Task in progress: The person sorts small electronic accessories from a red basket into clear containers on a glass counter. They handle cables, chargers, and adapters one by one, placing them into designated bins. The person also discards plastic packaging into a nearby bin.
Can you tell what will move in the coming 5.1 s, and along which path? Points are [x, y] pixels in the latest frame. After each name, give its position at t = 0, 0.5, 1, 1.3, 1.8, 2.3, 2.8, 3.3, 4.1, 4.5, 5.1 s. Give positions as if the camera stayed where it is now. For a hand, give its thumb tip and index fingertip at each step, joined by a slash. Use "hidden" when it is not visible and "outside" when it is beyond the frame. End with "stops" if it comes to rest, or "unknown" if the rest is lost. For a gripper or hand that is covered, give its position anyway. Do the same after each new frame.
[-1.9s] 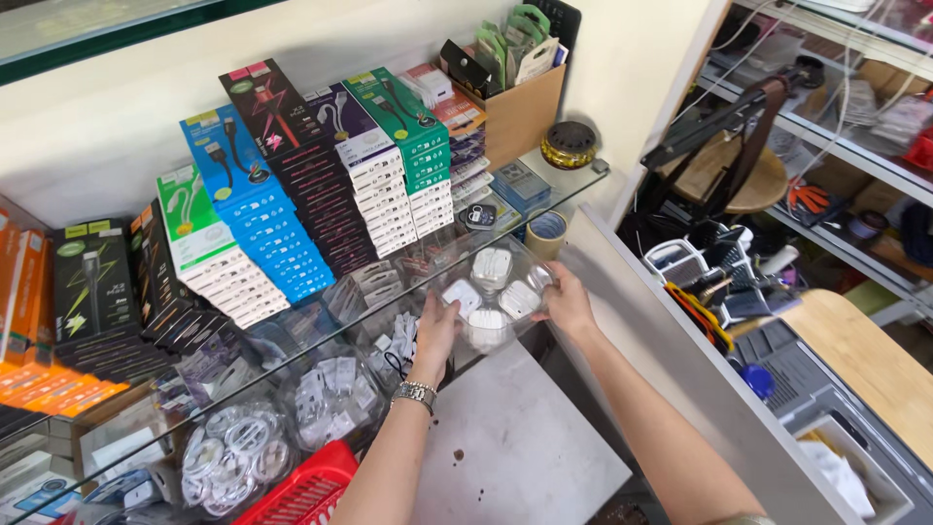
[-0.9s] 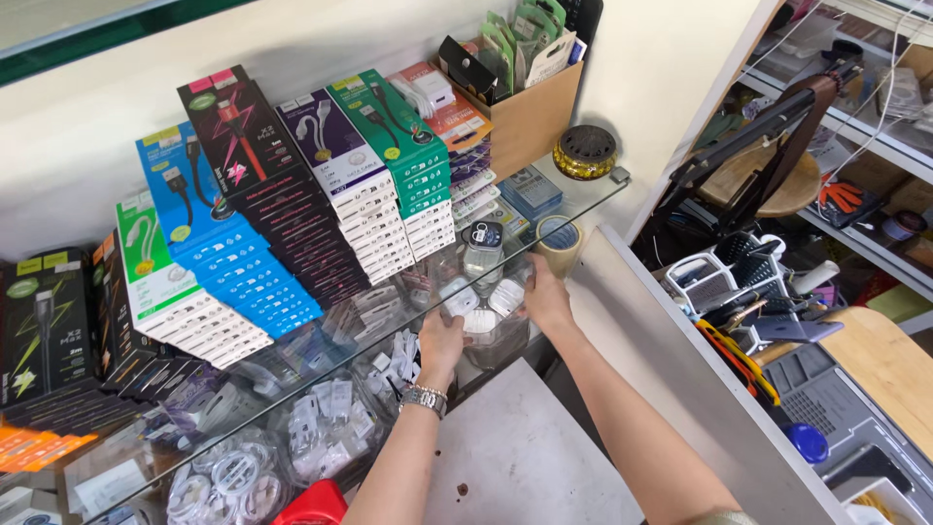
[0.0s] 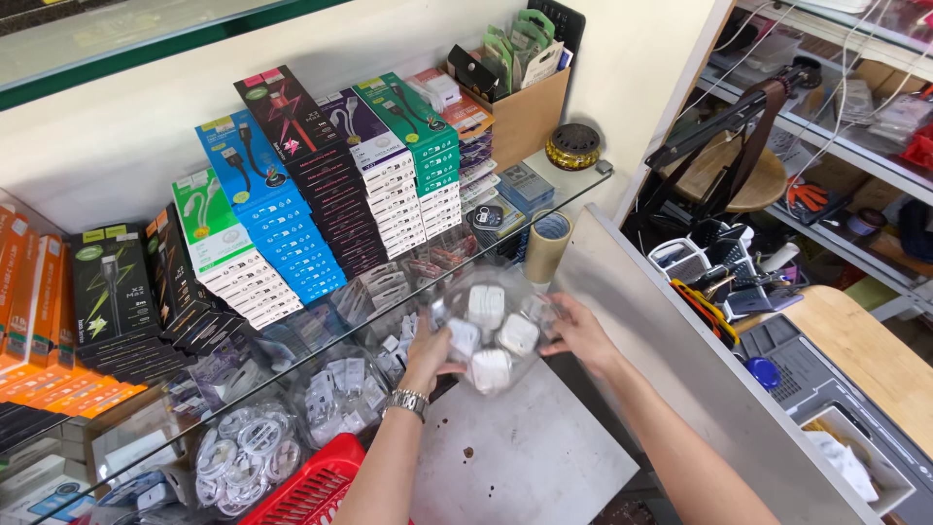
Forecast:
clear plastic tub of white earphone cases: [493, 335] [519, 414] [520, 404] [520, 404] [520, 404] [520, 404] [521, 408] [498, 300] [487, 312] [477, 322] [477, 322]
empty clear plastic tub: hidden [491, 300] [496, 294] [490, 274] [466, 267] [447, 253] [441, 257] [441, 257] [441, 257] hidden hidden
large empty red basket: [313, 490] [313, 490] [313, 490] [313, 490] [313, 490] [313, 490] [313, 490] [313, 490] [313, 490] [313, 490] outside
left hand: [449, 333]/[428, 313] [477, 381]/[472, 371] [482, 325]/[477, 320] [473, 295]/[456, 297] [435, 268]/[429, 259] [452, 284]/[448, 271] [476, 398]/[465, 406] [455, 305]/[446, 289] [439, 325]/[447, 315] [353, 372]/[362, 363] outside/[236, 515]
right hand: [551, 327]/[538, 297] [538, 319]/[548, 339] [531, 319]/[523, 314] [520, 296]/[516, 294] [483, 272]/[493, 251] [453, 277]/[446, 274] [554, 389]/[560, 386] [531, 272]/[540, 278] [507, 284]/[518, 266] [375, 407]/[382, 403] [460, 435]/[468, 407]

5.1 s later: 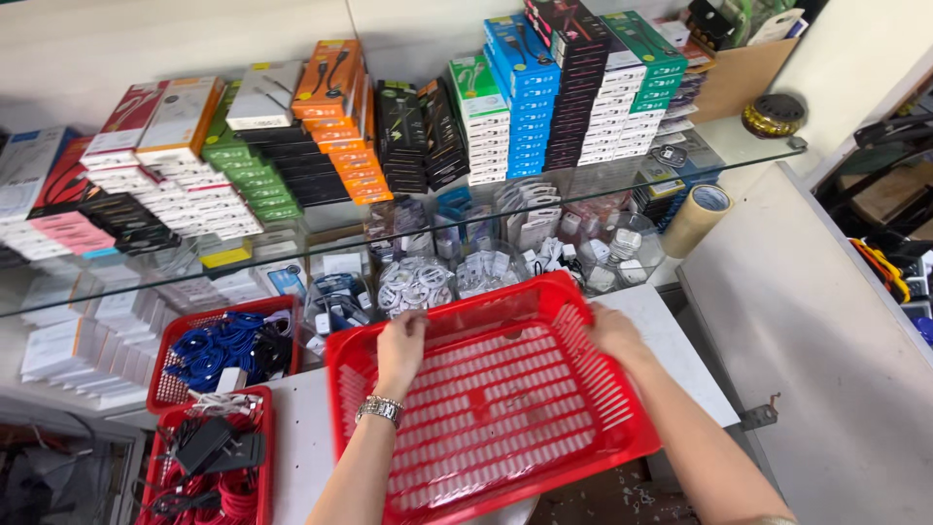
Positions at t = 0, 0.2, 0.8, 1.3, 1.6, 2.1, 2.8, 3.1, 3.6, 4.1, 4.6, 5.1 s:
large empty red basket: [488, 397] [514, 390] [592, 360] [584, 324] stops
small red basket of red cables and black adapters: [211, 459] [211, 459] [211, 459] [211, 459] [217, 480] [249, 465] [250, 457] [259, 450] [235, 405] [221, 341] [225, 347] [221, 340]
left hand: [420, 320]/[422, 316] [405, 352]/[361, 333] [479, 356]/[451, 328] [321, 406]/[314, 394] [139, 462]/[127, 453] [162, 462]/[174, 449] [160, 431]/[168, 423] [133, 484]/[162, 490] [118, 419]/[123, 430] [143, 349]/[145, 335] [159, 368]/[157, 353] [160, 381]/[159, 367]
right hand: [584, 327]/[594, 311] [630, 325]/[642, 301] [654, 327]/[662, 302] [399, 367]/[395, 346] [310, 407]/[313, 398] [275, 417]/[274, 407] [320, 365]/[326, 375] [278, 361]/[280, 368] [279, 347]/[276, 352] [266, 305]/[268, 307] [272, 325]/[273, 327] [279, 370]/[290, 361]

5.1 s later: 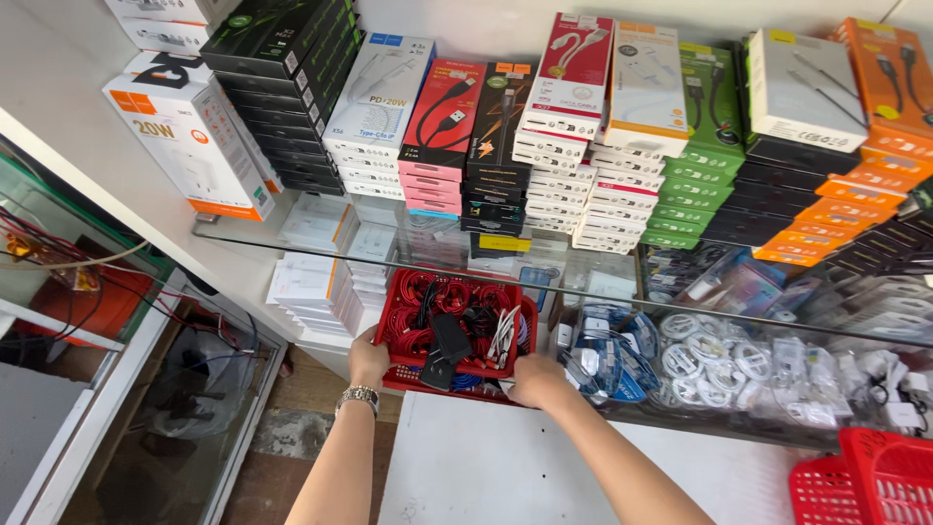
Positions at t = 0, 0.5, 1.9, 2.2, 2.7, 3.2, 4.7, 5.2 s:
small white package: [509, 388] [500, 388] outside hidden hidden hidden hidden hidden
left hand: [383, 345]/[381, 325] [432, 360]/[436, 347] outside outside outside outside unknown
right hand: [521, 395]/[528, 384] [513, 398]/[502, 368] outside outside outside outside unknown

